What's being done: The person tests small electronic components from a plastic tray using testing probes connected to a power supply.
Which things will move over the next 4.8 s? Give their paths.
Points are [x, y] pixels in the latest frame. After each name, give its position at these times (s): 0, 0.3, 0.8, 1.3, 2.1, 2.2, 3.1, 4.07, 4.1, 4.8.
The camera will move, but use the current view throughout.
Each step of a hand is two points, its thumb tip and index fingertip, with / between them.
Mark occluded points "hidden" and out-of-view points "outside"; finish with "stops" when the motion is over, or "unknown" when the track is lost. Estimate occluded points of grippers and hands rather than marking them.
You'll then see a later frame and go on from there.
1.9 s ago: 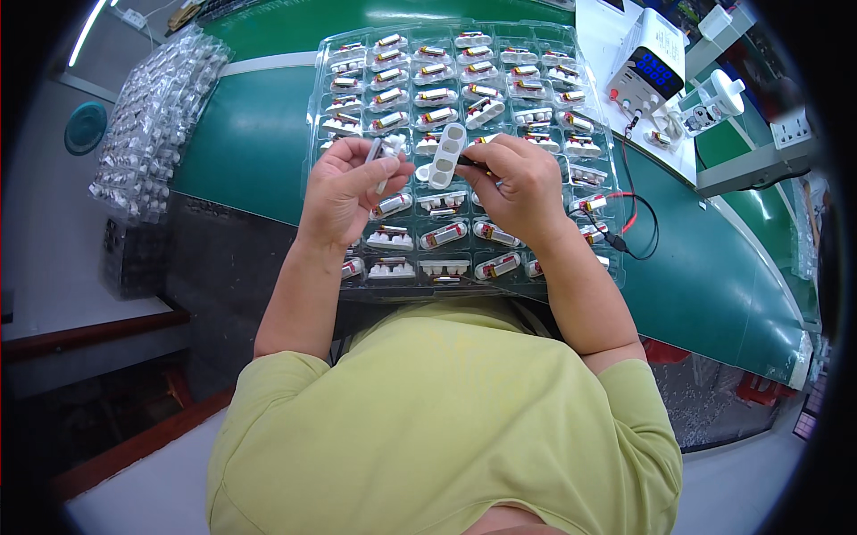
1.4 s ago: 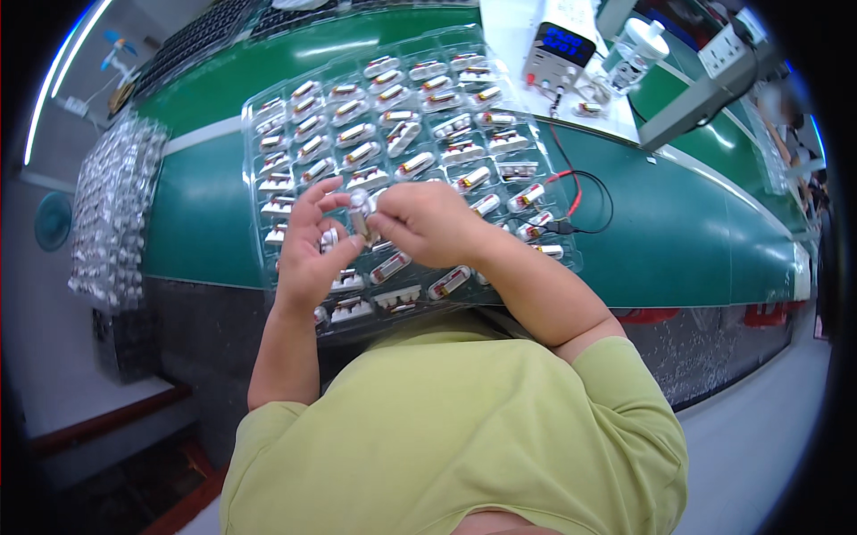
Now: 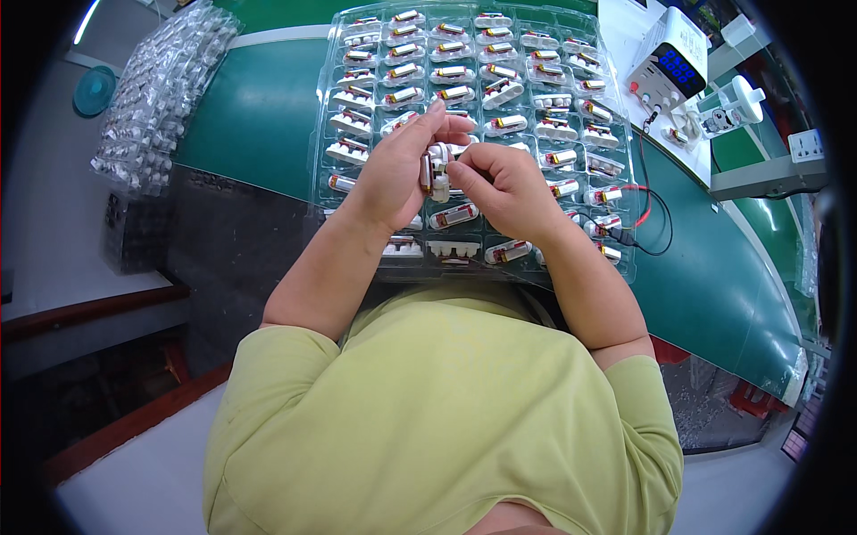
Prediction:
white battery module: [437, 171] [448, 165] [470, 121] [457, 140] [427, 175] [418, 154] hidden [400, 155] stops
white battery module: hidden hidden [405, 178] [408, 153] [409, 181] [400, 160] [434, 174] [458, 136] [457, 136] [451, 147]
white battery module: [414, 221] [414, 221] [414, 221] [414, 221] [414, 221] [414, 221] hidden [402, 222] [402, 222] [405, 160]
black test probe cable: [453, 159] [465, 148] [485, 131] [486, 145] hidden hidden [450, 162] [487, 141] [487, 140] [463, 152]
left hand: [426, 105]/[468, 124] [446, 115]/[478, 131] [405, 176]/[400, 166] [407, 158]/[403, 137] [435, 187]/[445, 154] [420, 169]/[427, 138] [415, 111]/[458, 128] [402, 222]/[401, 208] [401, 224]/[401, 208] [388, 167]/[403, 127]
right hand: [450, 170]/[458, 180] [451, 182]/[461, 188] [483, 143]/[490, 146] [478, 152]/[485, 142] [444, 180]/[453, 187] [455, 168]/[464, 181] [449, 175]/[460, 188] [475, 149]/[481, 136] [474, 148]/[481, 136] [464, 151]/[476, 162]

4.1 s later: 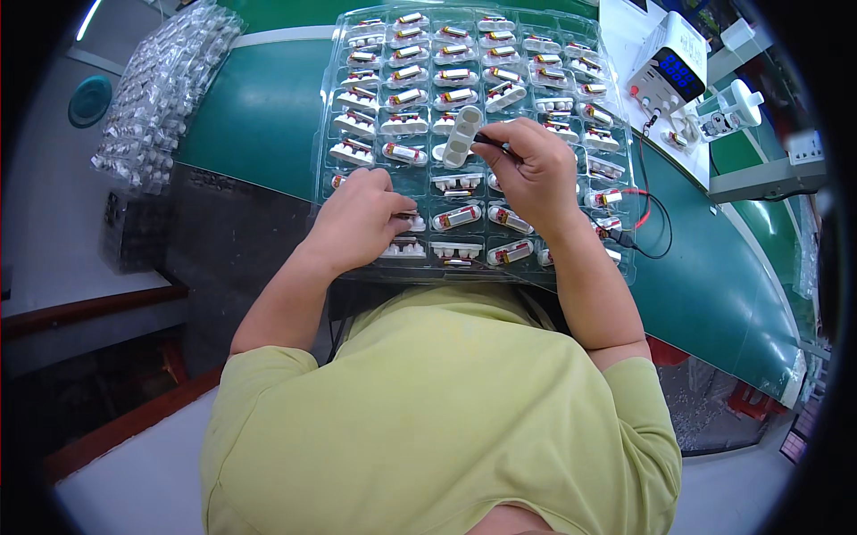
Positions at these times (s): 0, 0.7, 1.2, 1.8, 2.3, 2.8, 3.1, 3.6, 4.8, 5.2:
white battery module: [462, 135] [452, 147] [441, 165] [394, 133] hidden hidden hidden [405, 185] stops
white battery module: [406, 221] [404, 160] [418, 174] [365, 149] [411, 183] [440, 179] [445, 162] [456, 145] [446, 168] [384, 145]
white battery module: [404, 247] [404, 247] [404, 247] [404, 247] [404, 247] [404, 247] [404, 247] [407, 254] [433, 174] [376, 156]
black test probe cable: [490, 140] [466, 152] [479, 142] [494, 130] [441, 180] [449, 179] [458, 164] [483, 151] hidden [479, 142]
left hand: [404, 223]/[403, 208] [393, 166]/[408, 126] [446, 187]/[453, 147] [387, 148]/[381, 127] [403, 132]/[440, 141] [424, 130]/[470, 142] [434, 132]/[457, 127] [397, 257]/[395, 240] [461, 189]/[469, 142] [403, 167]/[405, 132]
right hand: [478, 148]/[484, 136] [468, 151]/[479, 161] [453, 172]/[458, 180] [485, 142]/[491, 164] [450, 177]/[460, 192] [447, 187]/[459, 202] [457, 174]/[464, 184] [469, 159]/[478, 147] [461, 173]/[468, 180] [472, 155]/[478, 173]

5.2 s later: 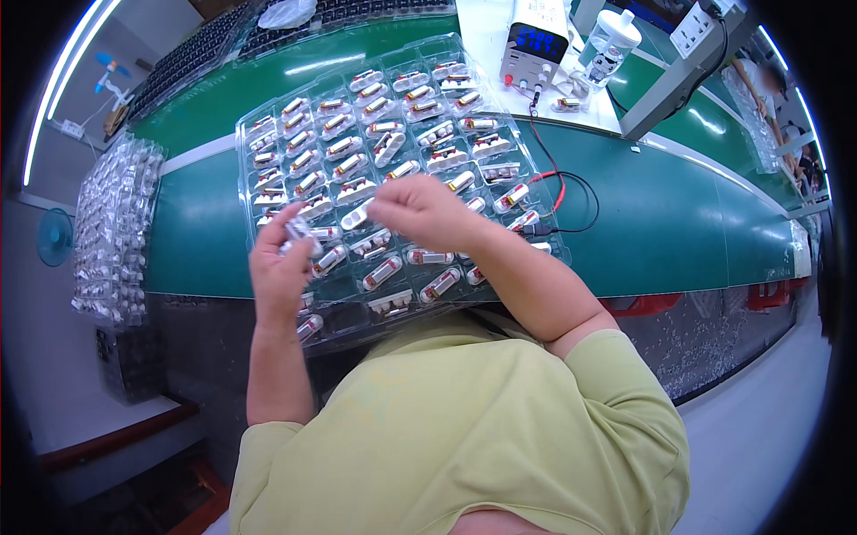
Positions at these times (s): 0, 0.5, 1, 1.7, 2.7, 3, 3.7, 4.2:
white battery module: [300, 233] [342, 269] [336, 260] [325, 244] stops
white battery module: [289, 249] [316, 283] [349, 301] [377, 297] [377, 258] [381, 265] [385, 260] [378, 279]
black test probe cable: [371, 201] [418, 190] [380, 293] hidden [408, 255] [406, 257] [399, 259] hidden
left hand: [320, 246]/[313, 215] [329, 280]/[326, 265] [327, 244]/[367, 250] [360, 247]/[392, 236] [390, 290]/[368, 230] [391, 288]/[372, 232] [394, 280]/[381, 231] [387, 296]/[387, 255]
right hand: [368, 214]/[382, 226] [422, 186]/[424, 212] [384, 293]/[397, 293] [386, 290]/[400, 295] [403, 263]/[407, 252] [406, 262]/[407, 252] [400, 265]/[411, 270] [389, 289]/[399, 288]

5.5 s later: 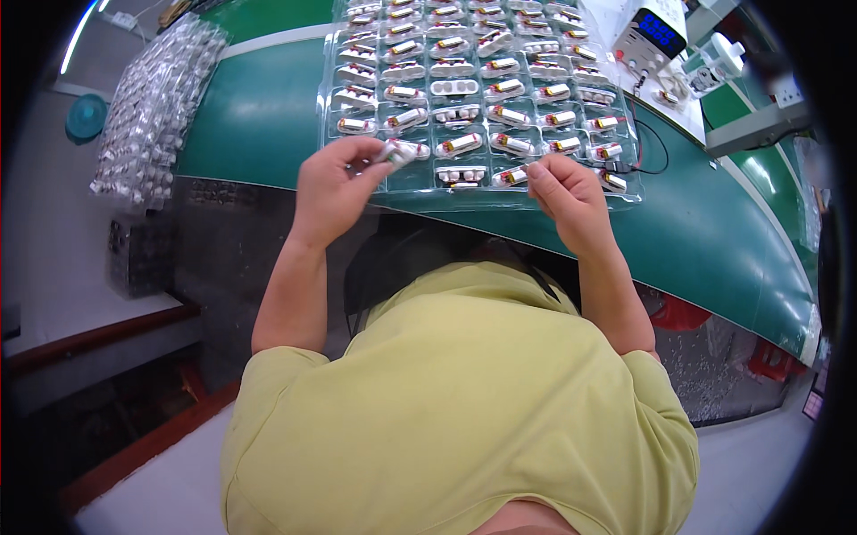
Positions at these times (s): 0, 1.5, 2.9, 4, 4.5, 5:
white battery module: [394, 154] hidden [398, 179] stops
white battery module: hidden [463, 175] [493, 157] [460, 192] [351, 188] [352, 185]
white battery module: [351, 156] [351, 156] [344, 128] [435, 200] [333, 187] [437, 181]
black test probe cable: [528, 167] [477, 175] [502, 172] hidden [542, 150] [455, 187]
left hand: [382, 164]/[381, 150] [440, 166]/[447, 170] [343, 143]/[338, 128] [460, 215]/[473, 169] [335, 194]/[342, 171] [409, 126]/[464, 139]
right hand: [530, 168]/[529, 192] [477, 183]/[479, 195] [504, 176]/[508, 175] [470, 203]/[482, 206] [543, 155]/[538, 170] [456, 197]/[463, 203]

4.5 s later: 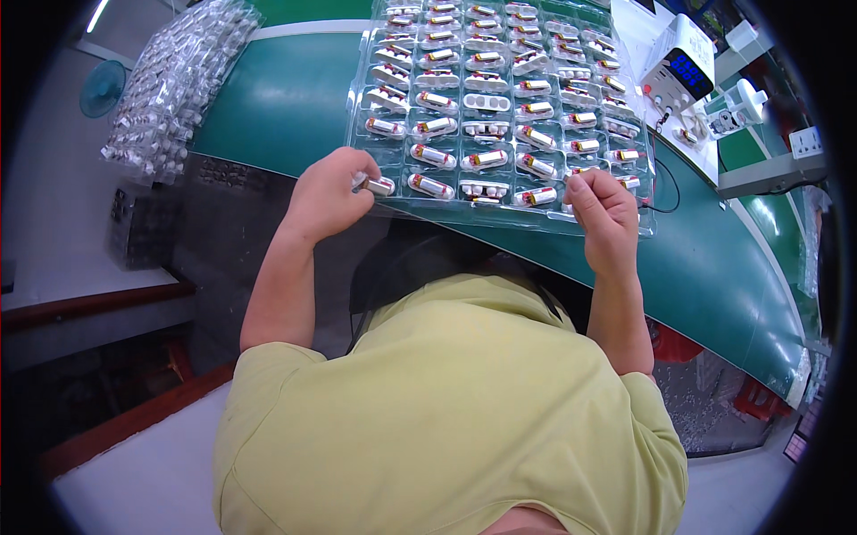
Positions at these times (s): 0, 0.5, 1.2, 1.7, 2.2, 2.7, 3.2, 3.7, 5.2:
white battery module: [359, 181] [467, 190] [478, 191] [486, 192] [487, 193] [489, 192] [522, 172] [519, 167] hidden
white battery module: [386, 127] [386, 127] [386, 127] [386, 127] [386, 127] [386, 127] [394, 124] [399, 131] [417, 149]
black test probe cable: [572, 175] [483, 199] [489, 195] [493, 193] [493, 194] [493, 192] [528, 185] [539, 184] [484, 161]
left hand: [359, 188]/[370, 166] [448, 132]/[498, 153] [501, 161]/[519, 163] [473, 140]/[516, 159] [475, 143]/[517, 160] [476, 145]/[518, 162] [398, 126]/[405, 113] [395, 125]/[393, 114] [420, 125]/[443, 125]
right hand: [572, 181]/[565, 195] [483, 209]/[488, 215] [495, 202]/[503, 214] [492, 201]/[499, 213] [493, 203]/[500, 214] [493, 204]/[501, 213] [523, 193]/[529, 194] [531, 189]/[541, 181] [490, 168]/[496, 179]

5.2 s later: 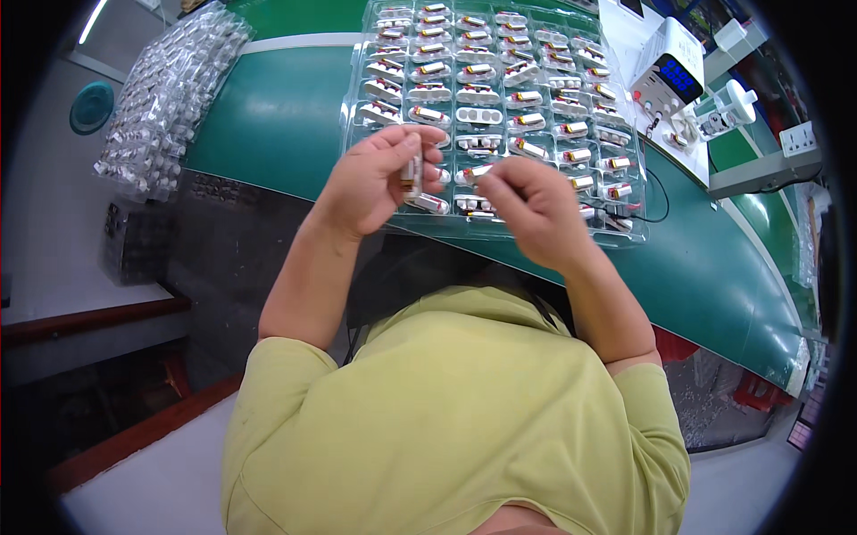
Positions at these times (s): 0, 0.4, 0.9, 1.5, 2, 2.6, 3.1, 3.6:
white battery module: [411, 167] [462, 180] [476, 203] [523, 157] [520, 160] [517, 166] [478, 177] [373, 131]
white battery module: [380, 114] [380, 114] [380, 114] [375, 110] [411, 134] [458, 182] [455, 182] hidden
black test probe cable: [478, 177] [473, 177] [500, 172] [536, 166] [524, 166] [517, 174] [504, 188] [540, 175]
left hand: [413, 142]/[435, 141] [453, 144]/[481, 141] [486, 161]/[508, 161] [378, 116]/[360, 109] [399, 135]/[417, 124] [475, 173]/[478, 144] [476, 199]/[482, 170] [358, 139]/[362, 124]
right hand: [484, 185]/[490, 194] [477, 184]/[482, 194] [484, 197]/[490, 209] [526, 171]/[535, 157] [522, 170]/[523, 180] [515, 175]/[519, 181] [505, 191]/[508, 207] [541, 171]/[539, 199]

